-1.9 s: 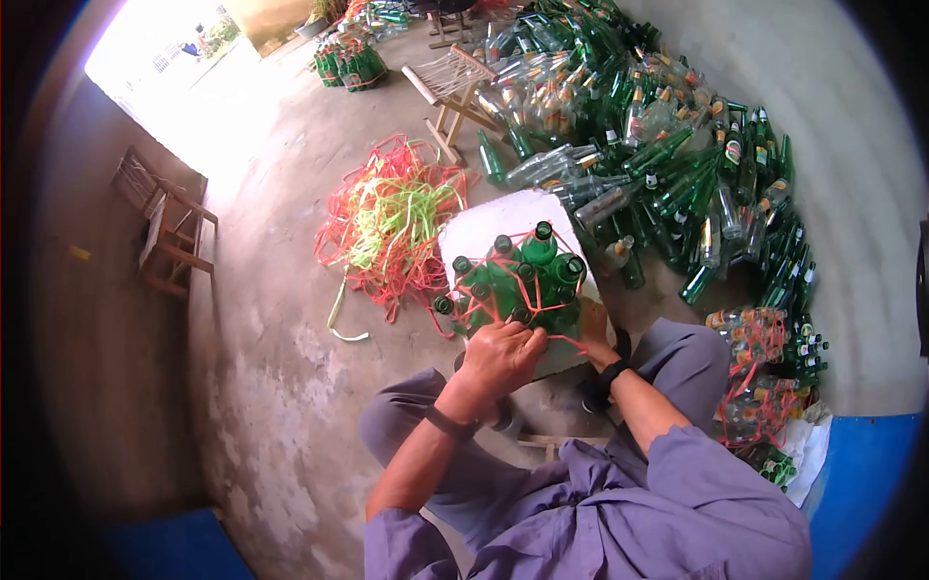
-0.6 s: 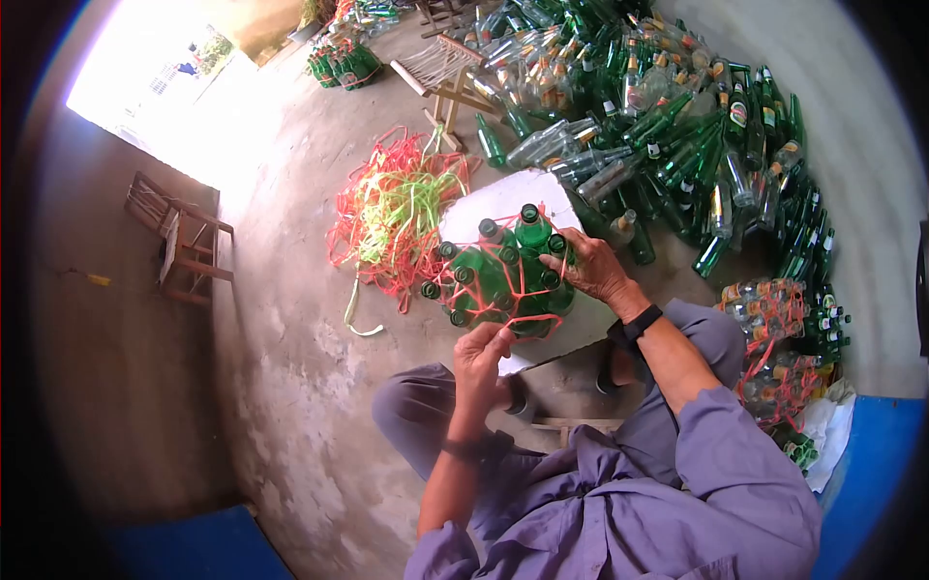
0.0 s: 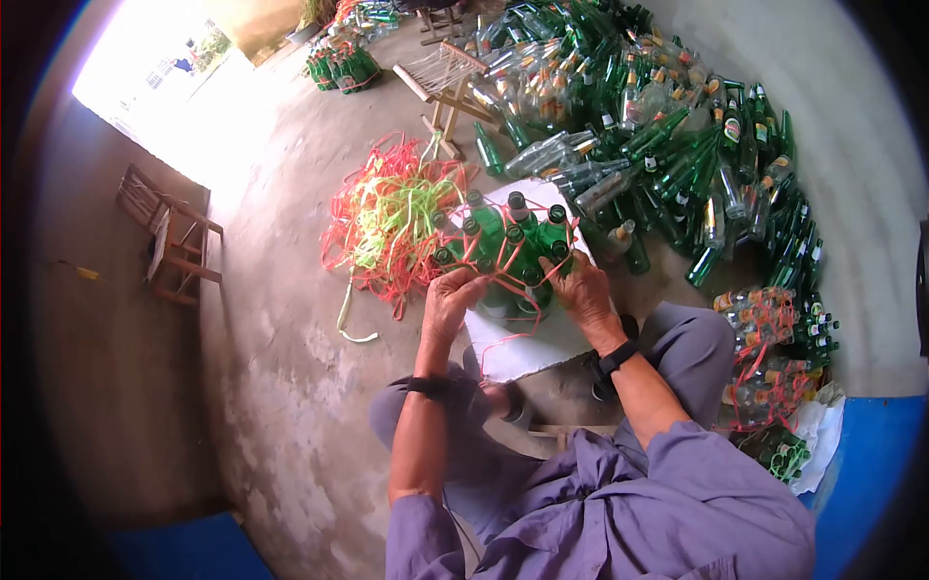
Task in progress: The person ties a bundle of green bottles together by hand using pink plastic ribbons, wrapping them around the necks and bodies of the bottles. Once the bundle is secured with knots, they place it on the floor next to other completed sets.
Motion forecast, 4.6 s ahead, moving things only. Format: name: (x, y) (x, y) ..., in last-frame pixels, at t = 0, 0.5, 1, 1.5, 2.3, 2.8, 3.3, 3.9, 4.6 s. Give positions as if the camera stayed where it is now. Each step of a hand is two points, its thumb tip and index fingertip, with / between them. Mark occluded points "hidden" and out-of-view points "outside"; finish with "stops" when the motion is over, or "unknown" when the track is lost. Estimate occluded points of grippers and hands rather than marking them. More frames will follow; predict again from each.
bundle of green bottles: (511, 258) (507, 261) (507, 263) (501, 262) (502, 269) (501, 264) (500, 262) (496, 271) (493, 277)
pink plastic ribbon: (501, 283) (497, 299) (525, 323) (518, 301) (525, 300) stops
left hand: (481, 280)/(483, 290) (479, 307)/(486, 315) (521, 329)/(521, 328) (540, 354)/(543, 353) (496, 310)/(489, 268) (520, 307)/(500, 258) stops
right hand: (542, 265)/(567, 253) (541, 267)/(567, 259) (538, 268)/(564, 257) (518, 306)/(520, 312) (526, 302)/(526, 311) (523, 306)/(517, 312) (526, 309)/(523, 316) stops

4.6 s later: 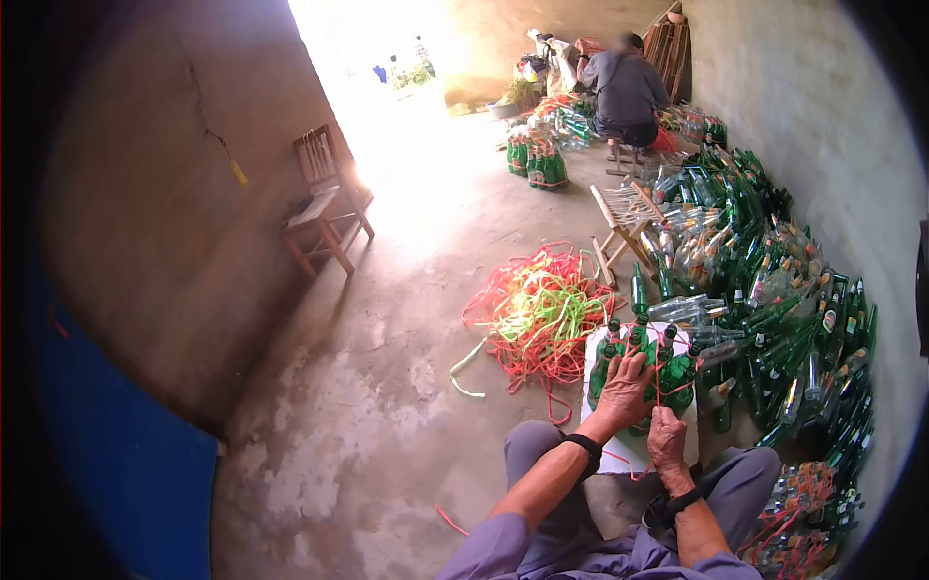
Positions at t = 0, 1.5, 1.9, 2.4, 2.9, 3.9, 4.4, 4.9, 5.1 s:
bundle of green bottles: (643, 376) (645, 375) (645, 376) (650, 373) (656, 371) (663, 369) (670, 371) stops
pink plastic ribbon: (659, 402) (653, 402) (666, 378) (675, 379) (678, 383) stops
left hand: (654, 402)/(653, 366) (654, 400)/(655, 367) (659, 404)/(654, 368) (659, 404)/(656, 370) (663, 403)/(658, 370) (678, 398)/(688, 363) (682, 400)/(701, 360) (687, 389)/(707, 363) (689, 388)/(709, 362)
right hand: (656, 409)/(654, 414) (648, 416)/(650, 421) (672, 384)/(676, 388) (683, 380)/(687, 390) (685, 381)/(686, 394) (670, 390)/(665, 401) (673, 377)/(680, 369) (668, 389)/(668, 386) (670, 391)/(667, 400)

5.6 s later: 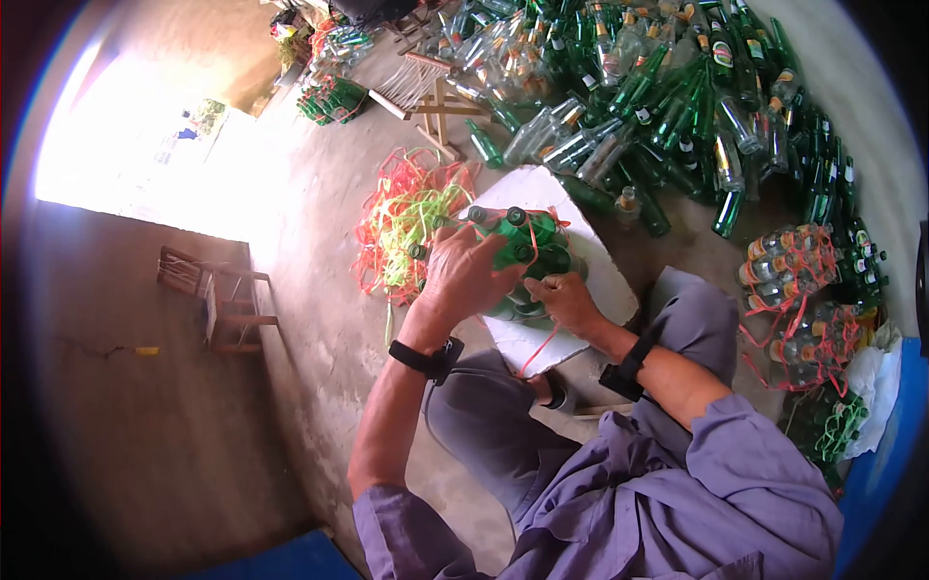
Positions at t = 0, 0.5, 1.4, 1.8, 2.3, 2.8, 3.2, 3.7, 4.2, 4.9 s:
bundle of green bottles: (502, 261) (498, 264) (502, 261) (501, 261) (502, 266) (500, 271) (498, 272) (482, 275) (481, 273) (489, 271)
pink plastic ribbon: (527, 277) (521, 276) (511, 272) (516, 270) (533, 280) (545, 279) (545, 276) (524, 273) (505, 247) (542, 219)
left hand: (515, 271)/(502, 244) (484, 278)/(490, 267) (458, 245)/(463, 242) (472, 236)/(475, 232) (475, 251)/(479, 226) (521, 297)/(509, 255) (521, 299)/(507, 258) stops
right hand: (526, 283)/(536, 305) (539, 272)/(543, 284) (528, 275)/(526, 285) (535, 276)/(538, 292) (552, 282)/(558, 300) (556, 280)/(570, 295) (558, 275)/(581, 283) (544, 278)/(551, 276) (505, 244)/(511, 234) (540, 225)/(550, 229)

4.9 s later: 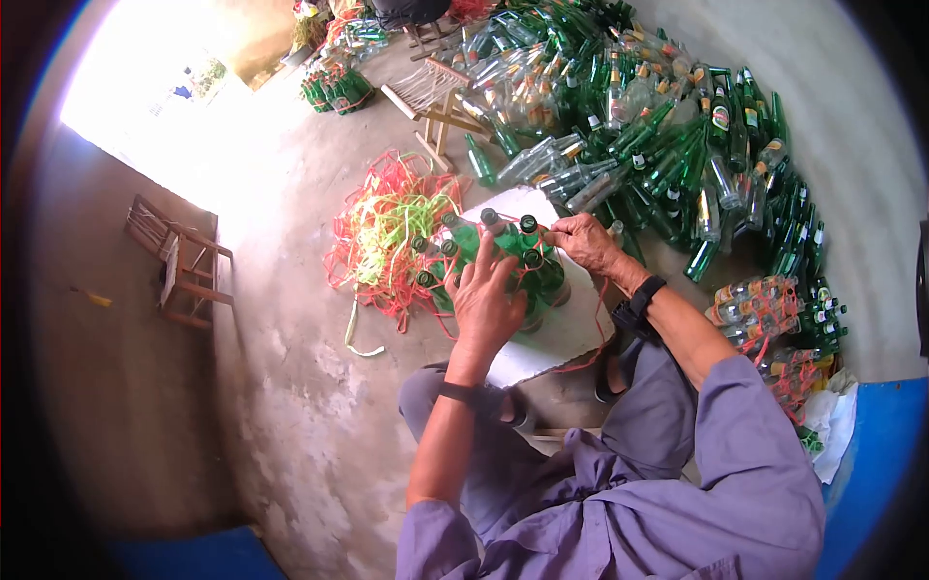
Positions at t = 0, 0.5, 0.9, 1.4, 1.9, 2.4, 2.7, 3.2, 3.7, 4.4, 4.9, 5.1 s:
pink plastic ribbon: (547, 232) (541, 238) (541, 242) (534, 245) (515, 252) (517, 246) (537, 246) (553, 245) (557, 243) (521, 217) stops
left hand: (519, 299)/(515, 265) (529, 267)/(524, 255) (525, 262)/(517, 255) (526, 261)/(517, 248) (480, 258)/(479, 249) (473, 245)/(472, 242) (503, 246)/(495, 234) (540, 257)/(536, 245) (540, 261)/(533, 247) (536, 265)/(526, 243) (505, 320)/(483, 286) (485, 309)/(435, 289)
right hand: (545, 237)/(552, 243) (530, 248)/(541, 253) (523, 252)/(536, 248) (521, 255)/(540, 247) (523, 248)/(529, 250) (538, 244)/(549, 253) (551, 246)/(568, 257) (558, 240)/(570, 245) (565, 244)/(574, 240) (520, 217)/(531, 216) (518, 214)/(526, 225) (519, 215)/(522, 224)

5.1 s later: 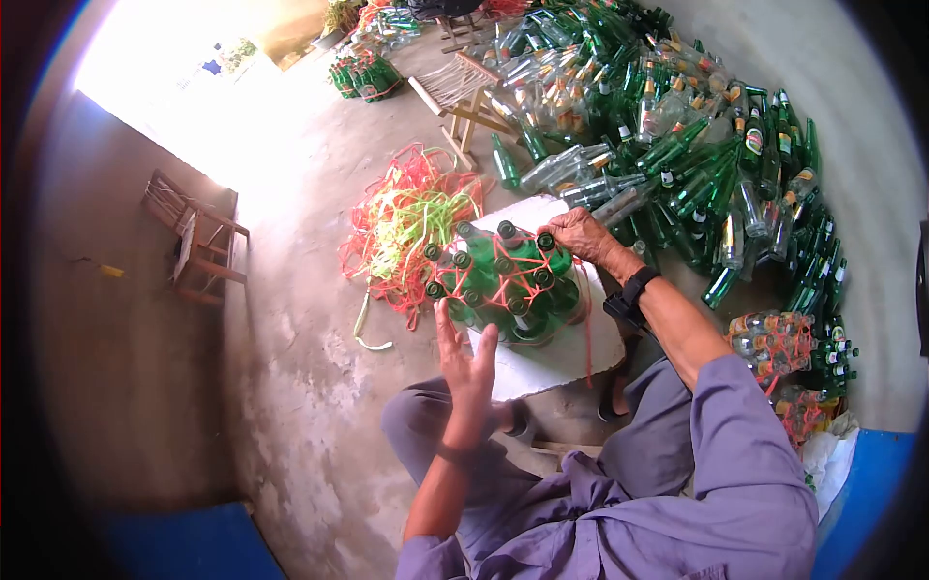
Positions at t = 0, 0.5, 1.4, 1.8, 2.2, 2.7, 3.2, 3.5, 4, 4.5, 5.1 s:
bundle of green bottles: (508, 284) (507, 282) (508, 257) (509, 257) (510, 259) (510, 256) (504, 256) (505, 259) (504, 254) (507, 253) (506, 267)
pink plastic ribbon: (541, 233) (543, 234) (542, 270) (542, 272) (542, 270) (577, 256) (581, 253) (580, 262) (550, 279) (501, 299) (518, 305)
left hand: (493, 329)/(443, 302) (465, 313)/(436, 305) (452, 222)/(463, 227) (463, 275)/(446, 260) (532, 324)/(523, 303) (584, 281)/(574, 247) (581, 279)/(579, 254) (582, 290)/(583, 264) (579, 294)/(580, 285) (531, 323)/(535, 316) (541, 320)/(549, 312)
right hand: (538, 230)/(540, 239) (540, 228)/(553, 243) (544, 269)/(542, 276) (542, 269)/(542, 274) (540, 269)/(534, 267) (572, 256)/(573, 264) (581, 263)/(579, 271) (557, 231)/(553, 204) (517, 225)/(514, 207) (538, 249)/(561, 257) (546, 275)/(554, 260)

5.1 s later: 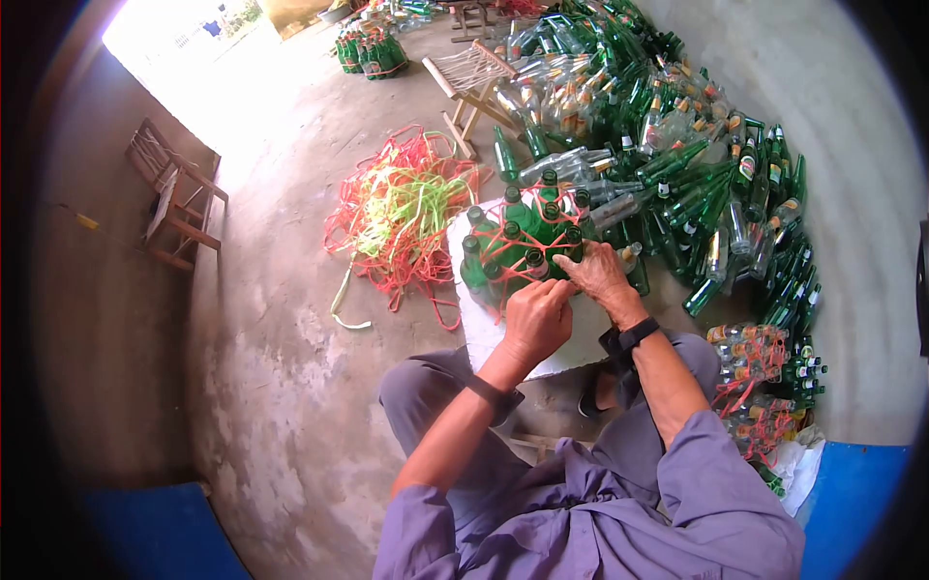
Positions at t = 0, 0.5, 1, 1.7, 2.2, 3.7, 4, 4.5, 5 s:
pink plastic ribbon: (540, 283) (558, 285) (529, 297) (540, 274) (538, 288) (516, 260) stops
left hand: (561, 299)/(570, 292) (560, 315)/(566, 309) (548, 330)/(559, 325) (518, 272)/(520, 266) (512, 265)/(512, 262) (508, 256)/(507, 254) (504, 253)/(505, 250) (508, 250)/(510, 247) (510, 252)/(514, 254)
right hand: (560, 260)/(566, 248) (564, 277)/(578, 284) (529, 296)/(528, 304) (549, 278)/(549, 287) (547, 300)/(546, 312) (520, 272)/(519, 269) (521, 268)/(517, 260) stops

